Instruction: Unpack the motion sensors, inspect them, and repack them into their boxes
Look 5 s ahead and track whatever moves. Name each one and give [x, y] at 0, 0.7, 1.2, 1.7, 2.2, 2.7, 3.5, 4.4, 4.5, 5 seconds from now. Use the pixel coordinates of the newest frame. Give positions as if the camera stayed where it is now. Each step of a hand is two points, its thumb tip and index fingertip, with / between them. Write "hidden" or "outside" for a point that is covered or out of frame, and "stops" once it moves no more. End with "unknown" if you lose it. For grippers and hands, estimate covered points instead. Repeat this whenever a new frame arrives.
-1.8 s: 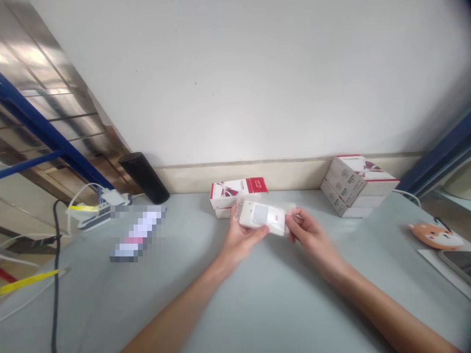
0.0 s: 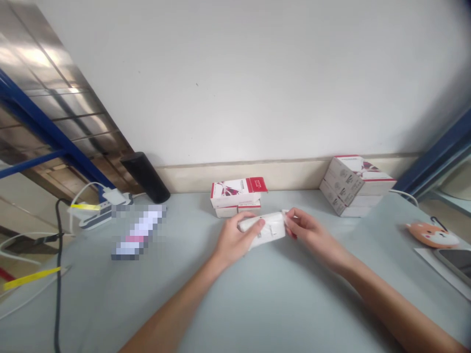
white motion sensor in plastic bag: [265, 228] [267, 224] [270, 217] [260, 230] [268, 222] [278, 208] [296, 183] [264, 208] [257, 209] [265, 215]
red and white sensor box: [236, 191] [236, 191] [236, 191] [236, 191] [236, 191] [234, 193] [266, 226] [259, 242] [257, 242] [262, 241]
left hand: [264, 221]/[258, 221] [249, 209]/[266, 210] [253, 211]/[265, 224] [248, 205]/[261, 213] [252, 212]/[253, 208] [224, 202]/[228, 193] [240, 210]/[253, 211] [265, 240]/[244, 204] [262, 238]/[238, 203] [257, 233]/[251, 208]
right hand: [284, 216]/[292, 230] [286, 215]/[291, 228] [292, 211]/[293, 222] [275, 242]/[290, 242] [270, 244]/[276, 206] [277, 227]/[288, 197] [291, 205]/[312, 171] [280, 235]/[283, 213] [277, 241]/[277, 225] [280, 234]/[287, 206]

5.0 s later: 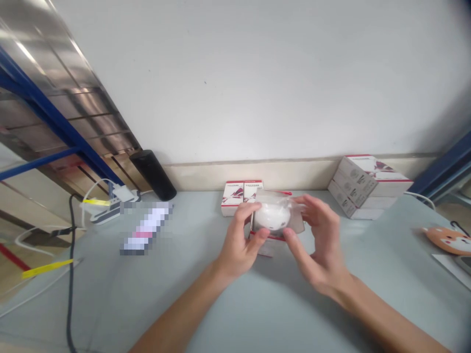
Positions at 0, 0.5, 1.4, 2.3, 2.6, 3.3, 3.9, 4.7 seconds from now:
white motion sensor in plastic bag: [273, 214] [264, 222] [272, 222] [271, 221] [272, 222] hidden hidden hidden
small white mounting bracket: hidden hidden [301, 217] [300, 211] [310, 186] [273, 220] hidden hidden
left hand: [264, 231]/[258, 206] [255, 226]/[259, 212] [264, 223]/[256, 208] [265, 223]/[246, 211] [266, 225]/[245, 212] [277, 237]/[251, 221] [274, 237]/[272, 215] [272, 232]/[279, 222]
right hand: [289, 233]/[296, 204] [284, 234]/[273, 232] [301, 206]/[294, 199] [293, 215]/[289, 206] [308, 195]/[309, 182] [266, 228]/[275, 240] [277, 225]/[270, 238] [275, 205]/[273, 207]

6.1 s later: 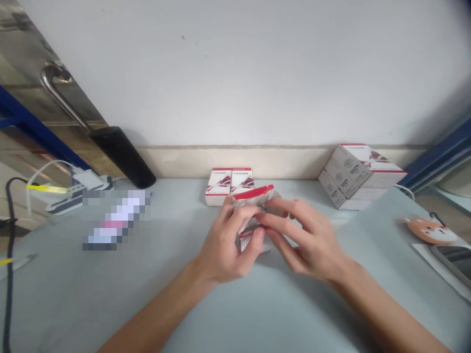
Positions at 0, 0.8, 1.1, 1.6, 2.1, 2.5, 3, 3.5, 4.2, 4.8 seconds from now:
red and white sensor box: [255, 226] [261, 227] [261, 224] [263, 228] [271, 241] [272, 249] [257, 200] [215, 179] [210, 189] [217, 195]
small white mounting bracket: hidden [271, 214] [271, 212] [261, 210] hidden hidden hidden hidden hidden hidden
red and white sensor box: [375, 172] [375, 172] [375, 172] [375, 172] [375, 172] [375, 172] [375, 172] [375, 172] [375, 172] [384, 176]
left hand: [256, 228]/[264, 216] [257, 230]/[266, 221] [261, 233]/[270, 220] [261, 227]/[256, 215] [263, 228]/[256, 216] [260, 227]/[262, 215] [215, 188]/[215, 184] [207, 189]/[208, 179] [207, 186]/[212, 181] [213, 190]/[214, 184]
right hand: [274, 230]/[260, 220] [297, 221]/[280, 221] [300, 223]/[278, 218] [283, 217]/[279, 203] [279, 216]/[293, 208] [279, 227]/[274, 226] [258, 212]/[270, 189] [216, 199]/[208, 177] [231, 195]/[217, 181] [359, 181]/[381, 162]

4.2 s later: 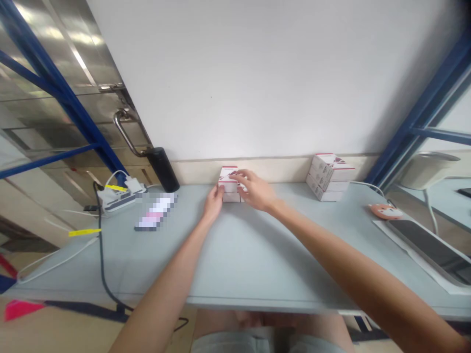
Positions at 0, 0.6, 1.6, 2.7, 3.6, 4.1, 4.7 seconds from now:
red and white sensor box: [338, 170] [344, 171] [255, 196] [262, 202] [260, 204] [257, 205] [256, 205]
left hand: [223, 184]/[225, 182] [227, 187]/[227, 185] [264, 202]/[244, 176] [267, 212]/[274, 202] [267, 212]/[271, 186] [265, 215]/[275, 192] [262, 214]/[276, 196]
right hand: [241, 187]/[231, 178] [329, 175]/[342, 162] [279, 206]/[276, 192] [296, 191]/[289, 181] [287, 199]/[280, 200] [274, 210]/[272, 195] [273, 207]/[274, 205]

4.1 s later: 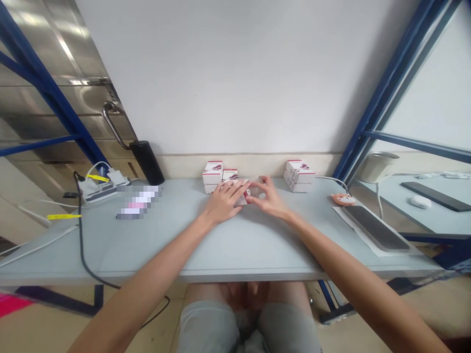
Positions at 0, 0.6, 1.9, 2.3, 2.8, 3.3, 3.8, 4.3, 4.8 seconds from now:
small white mounting bracket: hidden hidden [250, 197] [250, 197] [251, 196] [273, 174] hidden hidden hidden
right hand: [248, 198]/[248, 186] [247, 196]/[250, 195] [248, 204]/[244, 201] [249, 203]/[244, 198] [248, 202]/[247, 204] [268, 179]/[268, 182] [272, 194]/[271, 189] [262, 194]/[267, 189] [268, 195]/[266, 190]

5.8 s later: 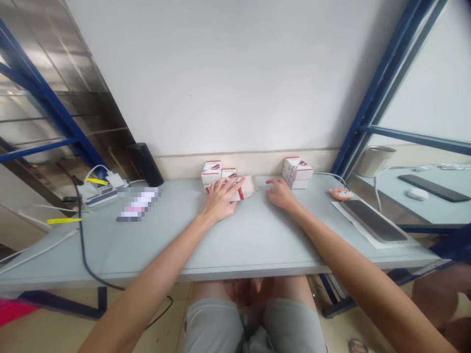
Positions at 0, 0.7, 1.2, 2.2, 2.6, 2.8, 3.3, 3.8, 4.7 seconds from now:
white motion sensor in plastic bag: hidden hidden hidden [252, 188] [252, 185] [253, 182] [269, 177] [255, 181] [252, 189]
left hand: [233, 199]/[243, 180] [241, 203]/[251, 190] [245, 198]/[247, 183] [242, 199]/[244, 187] [244, 197]/[244, 184] [243, 197]/[244, 184] [237, 199]/[239, 187] [244, 187]/[238, 177] [243, 189]/[253, 188]
right hand: [270, 190]/[266, 183] [253, 194]/[252, 197] [260, 188]/[257, 188] [253, 190]/[255, 194] [256, 184]/[258, 187] [259, 182]/[261, 185] [281, 171]/[282, 173] [267, 173]/[270, 176] [270, 166]/[269, 170]

